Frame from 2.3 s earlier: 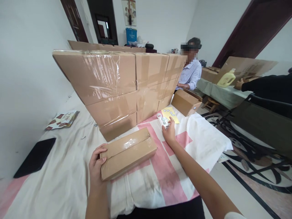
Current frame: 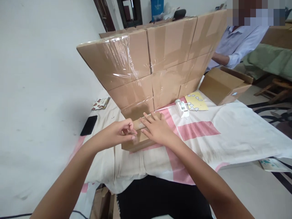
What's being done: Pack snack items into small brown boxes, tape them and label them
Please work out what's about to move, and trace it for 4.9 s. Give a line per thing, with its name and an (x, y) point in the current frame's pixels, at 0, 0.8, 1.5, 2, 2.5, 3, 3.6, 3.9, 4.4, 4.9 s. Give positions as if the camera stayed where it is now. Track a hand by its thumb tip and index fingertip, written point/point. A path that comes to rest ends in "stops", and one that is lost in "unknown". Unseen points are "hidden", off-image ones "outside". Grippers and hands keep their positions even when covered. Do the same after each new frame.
small blue-edged label sticker: hidden hidden hidden hidden hidden hidden hidden hidden (202, 107) (196, 109)
left hand: (135, 136)/(130, 133) (135, 135)/(130, 128) (136, 127)/(133, 124) (137, 124)/(136, 125) (179, 132)/(180, 129) (204, 130)/(203, 125) (203, 127)/(201, 122) (203, 128)/(200, 123) (209, 126)/(210, 125) (133, 138)/(129, 131)
right hand: (141, 129)/(140, 119) (142, 128)/(141, 119) (142, 129)/(141, 120) (189, 110)/(184, 108) (198, 110)/(195, 111) (199, 111)/(196, 112) (199, 112)/(196, 114) (201, 111)/(199, 112) (204, 107)/(204, 108) (197, 108)/(198, 111)

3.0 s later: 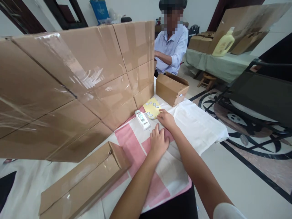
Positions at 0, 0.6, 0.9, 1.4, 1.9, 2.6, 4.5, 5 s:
small brown cardboard box: (83, 182) (83, 182) (83, 182) (83, 182) (83, 182) (86, 182) (103, 190) (226, 138)
small blue-edged label sticker: hidden hidden hidden (158, 115) (153, 120) (120, 145) hidden hidden
left hand: (166, 138)/(164, 132) (165, 135)/(162, 130) (165, 136)/(162, 131) (166, 137)/(167, 135) outside (78, 212)/(74, 202) unknown
right hand: (158, 118)/(157, 119) (158, 120)/(157, 122) (159, 118)/(158, 119) (160, 115)/(160, 116) (153, 119)/(155, 120) (122, 144)/(124, 145) outside/(135, 187) (237, 159)/(239, 151)

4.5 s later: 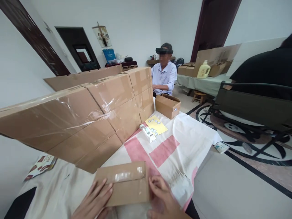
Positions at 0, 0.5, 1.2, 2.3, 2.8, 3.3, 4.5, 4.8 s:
small brown cardboard box: (122, 184) (214, 138) (171, 112) hidden hidden hidden hidden hidden
small brown cardboard box: hidden hidden hidden hidden (88, 119) (88, 119) (41, 116) (26, 137)
white Super Meal snack pouch: (41, 166) (41, 166) (41, 166) (41, 166) (41, 166) (41, 166) (41, 166) (33, 170)
right hand: outside/(147, 181) (225, 154)/(227, 148) (178, 124)/(180, 116) (84, 167)/(100, 170) (26, 178)/(29, 170) (62, 133)/(66, 123) (42, 137)/(31, 133) (14, 156)/outside

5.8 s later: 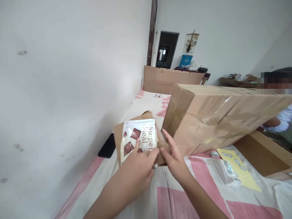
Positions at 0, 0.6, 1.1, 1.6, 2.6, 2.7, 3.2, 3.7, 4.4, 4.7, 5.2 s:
small brown cardboard box: (141, 135) (208, 197) (202, 181) (201, 181) (196, 211) (192, 204) outside (188, 209) (193, 194) (189, 185) (189, 179)
white Super Meal snack pouch: (139, 140) outside outside (220, 193) outside outside outside outside hidden hidden hidden
left hand: (148, 162)/(158, 159) outside outside (203, 185)/(189, 190) outside outside outside (168, 207)/(153, 178) outside/(228, 196) (225, 207)/(223, 181) (229, 203)/(227, 180)
right hand: (160, 145)/(162, 130) outside outside/(229, 208) outside/(216, 199) outside outside outside/(209, 200) outside/(226, 210) (236, 193)/(232, 194) (242, 178)/(237, 178) (225, 173)/(229, 176)

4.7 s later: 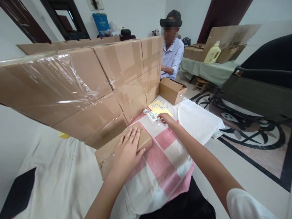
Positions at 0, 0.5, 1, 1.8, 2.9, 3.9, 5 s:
small brown cardboard box: (122, 152) (121, 147) (122, 147) stops
right hand: (159, 115)/(157, 118) (152, 119)/(155, 119) (152, 113)/(154, 116) (154, 116)/(156, 117) (157, 120)/(162, 122) (158, 122)/(162, 125) (158, 122)/(161, 125)

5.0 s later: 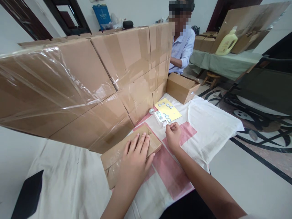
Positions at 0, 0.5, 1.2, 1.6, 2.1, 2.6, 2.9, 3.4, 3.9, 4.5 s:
right hand: (167, 125)/(171, 129) (169, 125)/(172, 129) (170, 125)/(172, 127) (166, 124)/(163, 122) (169, 123)/(168, 121) (166, 123)/(166, 128) stops

